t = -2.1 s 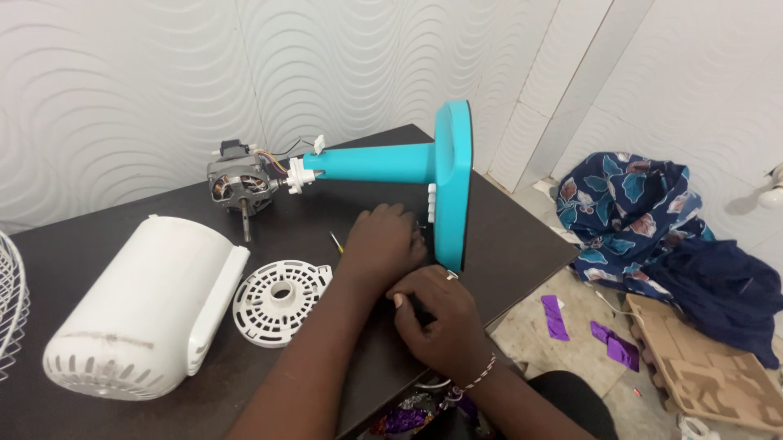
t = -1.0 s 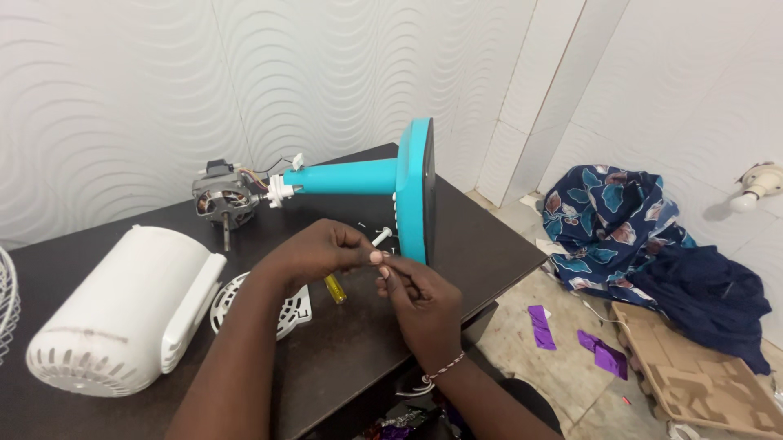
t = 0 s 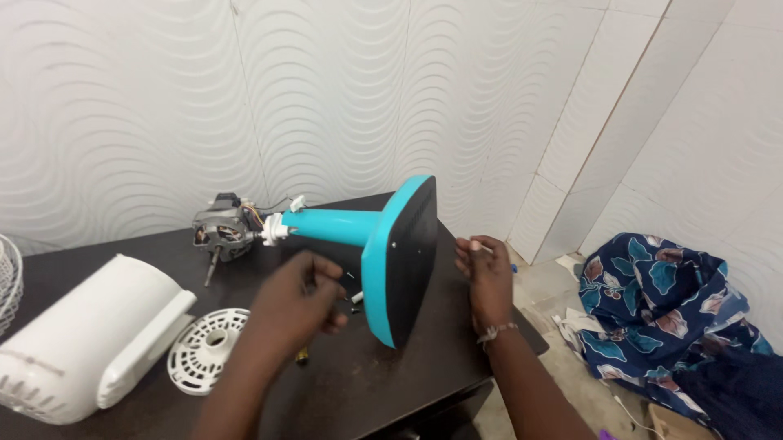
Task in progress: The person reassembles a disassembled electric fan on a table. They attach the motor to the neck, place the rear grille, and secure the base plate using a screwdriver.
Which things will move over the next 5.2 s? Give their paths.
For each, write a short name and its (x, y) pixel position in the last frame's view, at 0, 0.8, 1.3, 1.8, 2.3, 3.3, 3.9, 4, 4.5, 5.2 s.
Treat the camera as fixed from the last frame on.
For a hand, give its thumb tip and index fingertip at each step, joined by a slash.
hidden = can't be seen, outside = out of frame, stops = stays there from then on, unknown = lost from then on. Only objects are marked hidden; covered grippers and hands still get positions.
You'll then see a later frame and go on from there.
turquoise fan stand with black base plate and motor: (379, 235) (372, 224) (364, 210) (353, 211) (355, 207) (355, 202) (353, 200) (355, 201) (364, 199) (364, 206)
yellow screwdriver: (301, 354) (301, 354) (301, 354) (301, 354) (301, 354) (301, 354) (301, 354) (301, 354) (301, 354) (432, 291)
left hand: (336, 282)/(339, 273) (414, 300)/(380, 276) (438, 258)/(405, 245) (445, 248)/(428, 239) (437, 244)/(415, 234) (438, 244)/(423, 241) (437, 243)/(411, 233) (438, 241)/(419, 236) (443, 241)/(397, 240) (444, 247)/(428, 245)
right hand: (475, 240)/(472, 238) (447, 244)/(445, 243) (448, 245)/(444, 243) (458, 244)/(452, 239) (456, 245)/(447, 241) (450, 245)/(448, 243) (473, 244)/(484, 240) (447, 260)/(456, 257) (329, 349)/(297, 342) (317, 337)/(302, 317)

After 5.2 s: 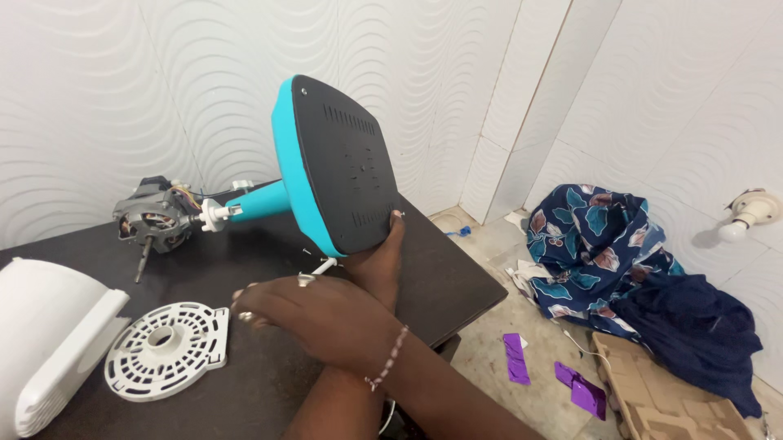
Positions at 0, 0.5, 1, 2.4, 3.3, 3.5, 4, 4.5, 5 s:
yellow screwdriver: (385, 250) (463, 216) (454, 213) (451, 208) (443, 209) stops
right hand: (263, 320)/(244, 300) (489, 214)/(501, 209) (469, 207)/(488, 200) (460, 201)/(488, 185) (460, 204)/(481, 189) (457, 201)/(474, 191) (464, 201)/(474, 191) (461, 201)/(478, 187) (456, 202)/(474, 184)

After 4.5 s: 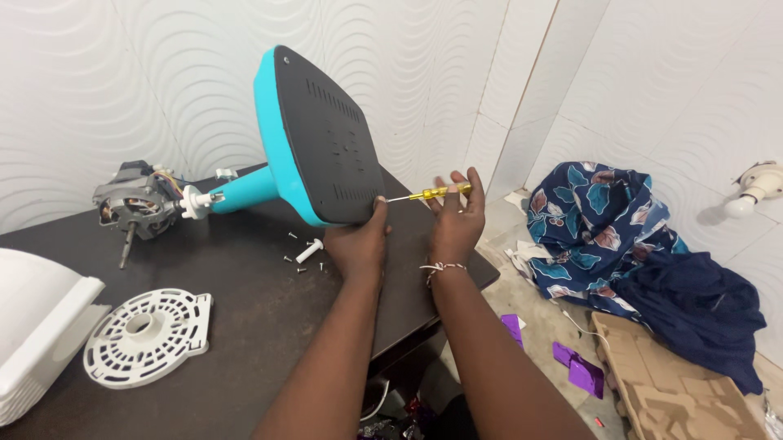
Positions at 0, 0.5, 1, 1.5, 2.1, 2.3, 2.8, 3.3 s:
right hand: (453, 182)/(471, 168) (449, 183)/(468, 165) (445, 187)/(464, 167) (447, 184)/(462, 168) (436, 186)/(455, 176) (444, 183)/(459, 168) (431, 183)/(454, 174) (431, 185)/(460, 166)

